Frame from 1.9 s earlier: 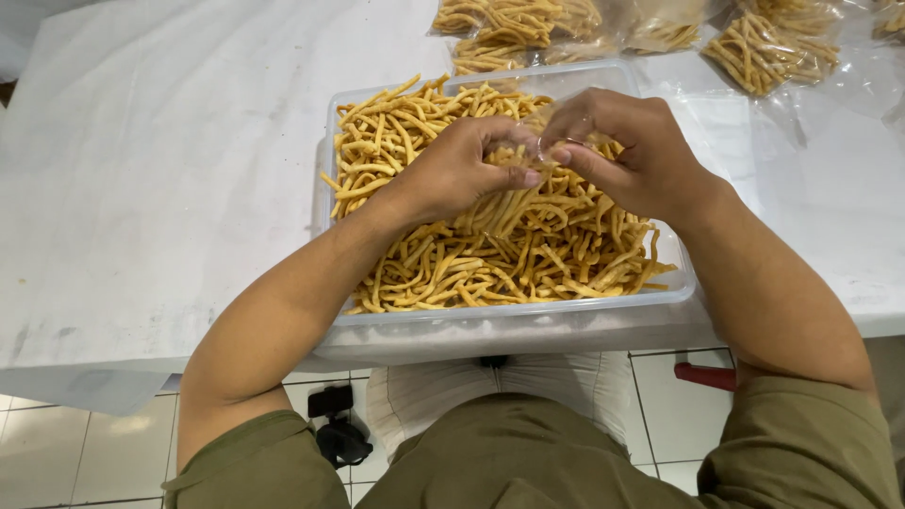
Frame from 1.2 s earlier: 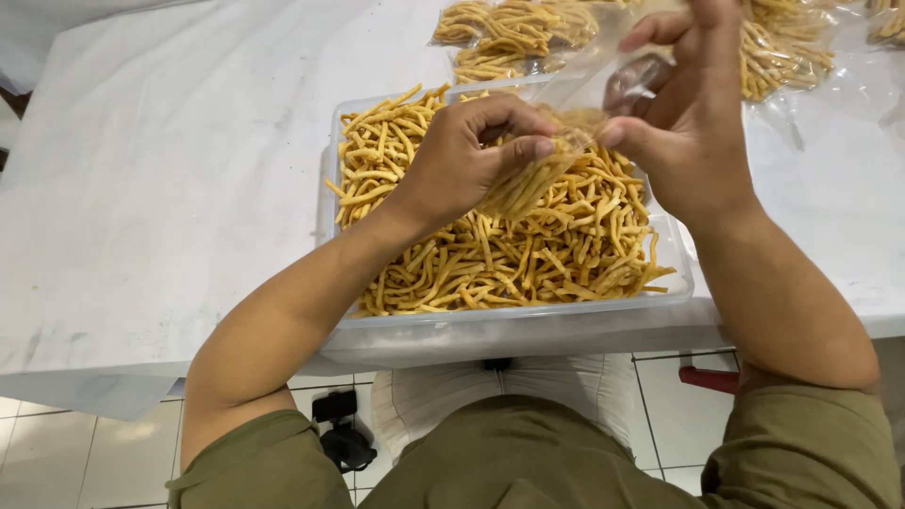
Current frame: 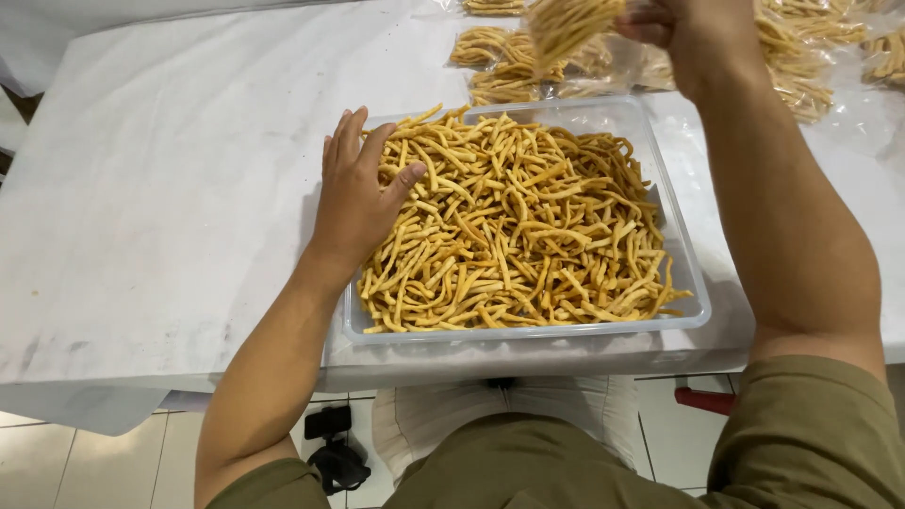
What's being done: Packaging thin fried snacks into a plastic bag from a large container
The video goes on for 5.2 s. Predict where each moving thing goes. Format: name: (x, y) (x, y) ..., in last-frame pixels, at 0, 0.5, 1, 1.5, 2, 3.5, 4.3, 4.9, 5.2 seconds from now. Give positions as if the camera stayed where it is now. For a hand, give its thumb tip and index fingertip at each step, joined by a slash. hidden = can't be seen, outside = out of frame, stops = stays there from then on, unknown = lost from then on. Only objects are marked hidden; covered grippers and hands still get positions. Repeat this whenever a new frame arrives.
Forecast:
clear plastic bag full of snack sticks: (577, 25) (554, 49) (571, 66) stops
clear plastic bag: hidden hidden hidden hidden hidden (789, 164) (695, 102) (559, 135) (530, 187)
left hand: (421, 163)/(394, 127) (422, 166)/(399, 133) (425, 160)/(417, 141) (428, 167)/(419, 149) (428, 172)/(419, 152) (433, 178)/(421, 156) (465, 183)/(462, 156) (532, 133)/(535, 121) (542, 165)/(540, 126)
right hand: outside (625, 29)/(617, 34) (700, 202)/(741, 191) (727, 207)/(734, 220) (731, 206)/(727, 214) (749, 195)/(737, 173) (702, 195)/(699, 147) (578, 179)/(595, 103) (561, 166)/(565, 158)

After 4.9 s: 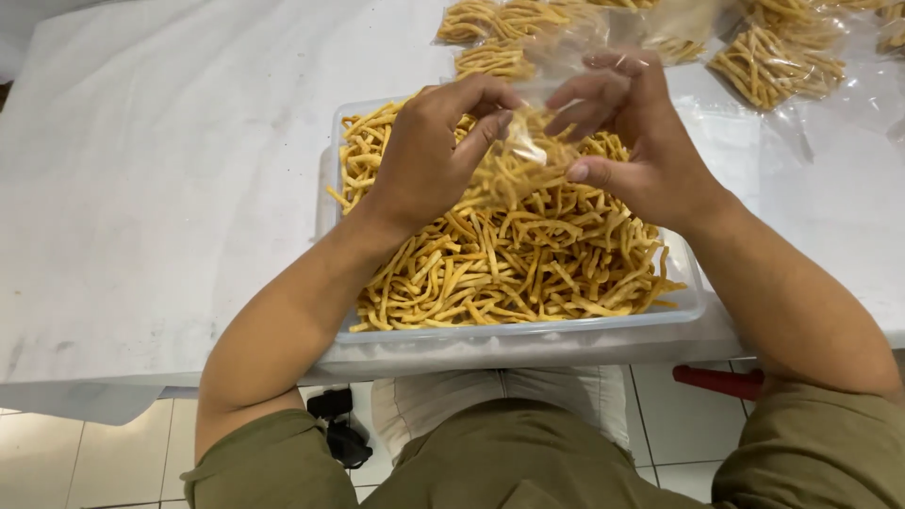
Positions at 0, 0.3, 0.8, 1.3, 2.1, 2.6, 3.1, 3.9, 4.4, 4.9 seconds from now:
clear plastic bag: (544, 120) (517, 176) (515, 204) (521, 151) (539, 121) (512, 196) (505, 247) (424, 61) (448, 72) (445, 81)
left hand: (516, 118)/(519, 105) (528, 152)/(525, 110) (536, 165)/(519, 160) (494, 100)/(491, 99) (515, 138)/(512, 113) (540, 193)/(503, 189) (536, 192)/(498, 191) (418, 80)/(375, 64) (429, 102)/(414, 107) (439, 111)/(424, 115)
right hand: (565, 168)/(583, 84) (550, 152)/(554, 143) (537, 178)/(552, 174) (531, 214)/(519, 184) (548, 152)/(565, 149) (527, 198)/(533, 198) (531, 208)/(537, 208) (606, 130)/(587, 103) (570, 153)/(554, 115) (472, 224)/(467, 194)

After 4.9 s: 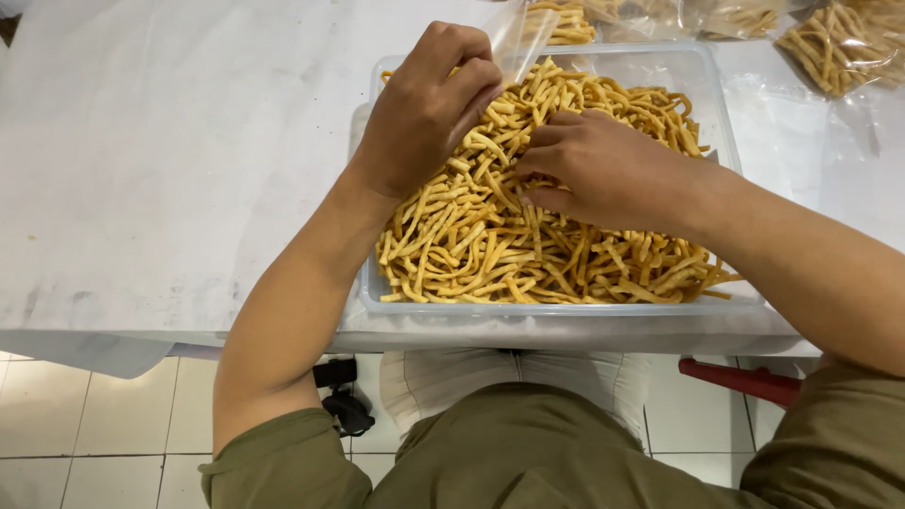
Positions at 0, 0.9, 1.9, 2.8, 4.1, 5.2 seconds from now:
clear plastic bag: (516, 42) (523, 43) (518, 124) (532, 23) (548, 23) (543, 25)
fried snack stick: hidden (569, 98) (535, 96) (493, 60) hidden hidden
left hand: (504, 77)/(488, 80) (510, 84)/(496, 87) (532, 110)/(530, 35) (472, 50)/(458, 57) (492, 54)/(466, 69) (485, 51)/(465, 69)
right hand: (519, 204)/(513, 172) (582, 104)/(588, 98) (589, 86)/(581, 92) (595, 103)/(581, 83) (574, 154)/(546, 135) (615, 122)/(577, 93)

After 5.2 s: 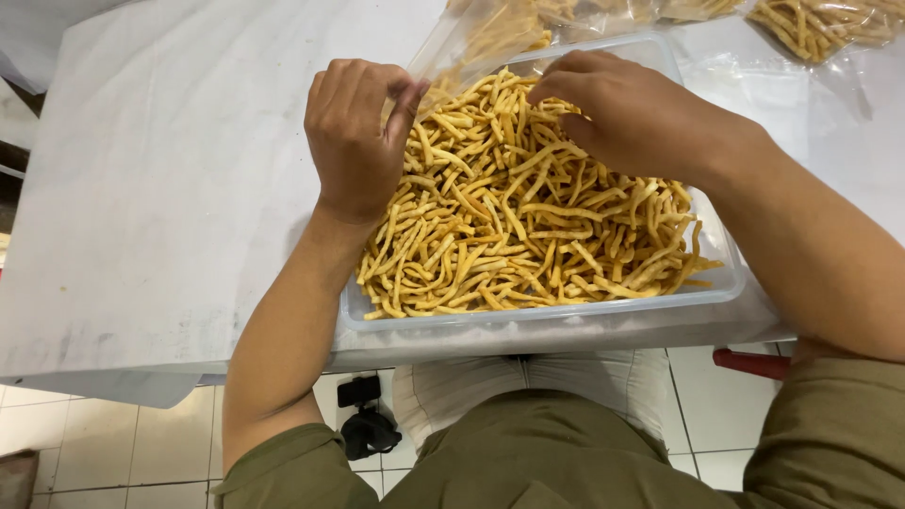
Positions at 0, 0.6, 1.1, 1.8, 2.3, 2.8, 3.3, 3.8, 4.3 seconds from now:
clear plastic bag: (474, 42) (472, 46) (484, 54) (502, 76) (516, 93) (515, 102) (504, 95) (508, 103) (474, 52)
fried snack stick: hidden (525, 120) (619, 50) (608, 55) (539, 84) (504, 106) (491, 111) hidden hidden
left hand: (424, 74)/(406, 93) (430, 79)/(408, 95) (435, 82)/(412, 97) (449, 94)/(424, 108) (464, 110)/(444, 115) (475, 125)/(467, 121) (463, 117)/(455, 117) (482, 135)/(465, 128) (430, 80)/(413, 96)
right hand: (571, 122)/(532, 98) (538, 92)/(534, 88) (688, 27)/(691, 41) (665, 36)/(670, 47) (575, 71)/(590, 76) (543, 89)/(555, 83) (540, 94)/(552, 86) (569, 89)/(579, 89) (549, 111)/(538, 84)

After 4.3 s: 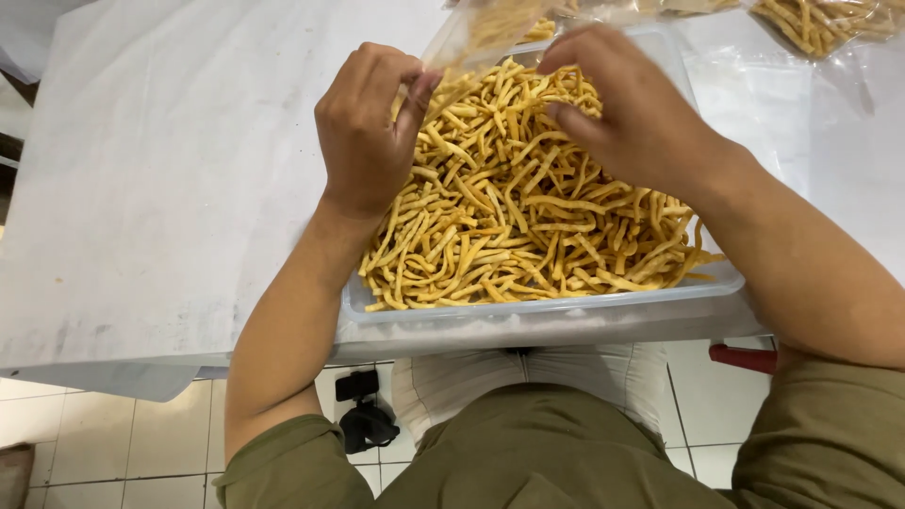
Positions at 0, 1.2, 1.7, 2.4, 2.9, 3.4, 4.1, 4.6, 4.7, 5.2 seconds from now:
clear plastic bag: (481, 40) (457, 32) (462, 28) (538, 81) (530, 88) (525, 98) (523, 106) (507, 90) (507, 91) (516, 94)
fried snack stick: hidden hidden (545, 65) (581, 63) (530, 94) (517, 109) (499, 121) hidden hidden hidden
left hand: (436, 68)/(419, 84) (417, 58)/(405, 74) (419, 62)/(405, 77) (463, 104)/(454, 108) (475, 112)/(467, 116) (476, 116)/(466, 119) (475, 116)/(470, 120) (457, 94)/(446, 105) stops
right hand: (555, 102)/(544, 73) (477, 195)/(458, 171) (574, 47)/(605, 72) (629, 32)/(630, 28) (559, 70)/(578, 62) (549, 97)/(557, 86) (546, 94)/(526, 100) (539, 116)/(550, 114) (536, 123)/(543, 120) (540, 135)/(542, 129)

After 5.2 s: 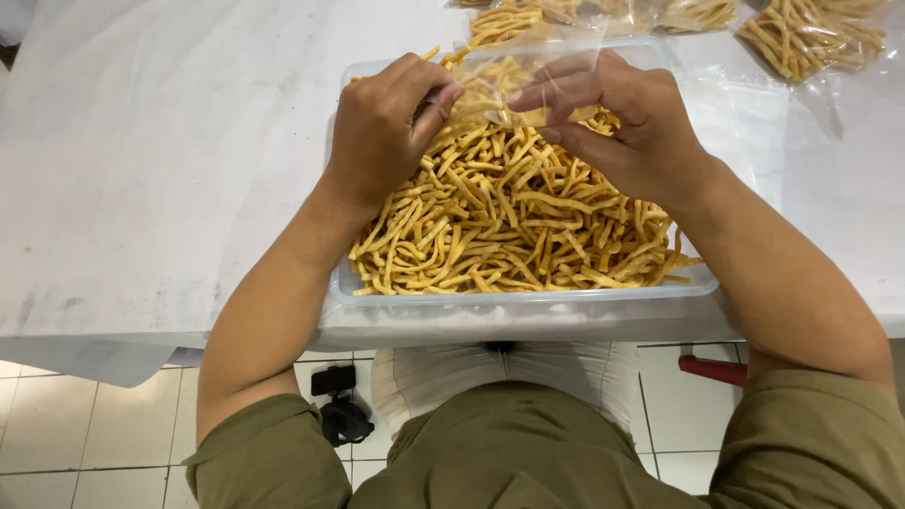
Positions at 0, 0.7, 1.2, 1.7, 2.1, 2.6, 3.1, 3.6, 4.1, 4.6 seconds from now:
clear plastic bag: (516, 85) (513, 85) (497, 55) (497, 48) (485, 41) (481, 39) (506, 50) (512, 77) (509, 93) (511, 103)
curved fried snack stick: hidden hidden hidden hidden (523, 151) (534, 102) (549, 38) (508, 83) (493, 121) (483, 126)
left hand: (457, 84)/(446, 90) (466, 93)/(456, 103) (450, 68)/(439, 81) (448, 70)/(439, 85) (435, 58)/(426, 78) (438, 55)/(421, 76) (451, 71)/(436, 87) (457, 85)/(456, 77) (475, 100)/(472, 96) (481, 105)/(475, 103)
right hand: (537, 127)/(539, 120) (542, 104)/(552, 105) (516, 201)/(477, 191) (469, 223)/(447, 225) (531, 140)/(519, 140) (598, 12)/(594, 18) (597, 8)/(588, 1) (549, 57)/(549, 54) (528, 103)/(519, 96) (513, 98)/(503, 91)

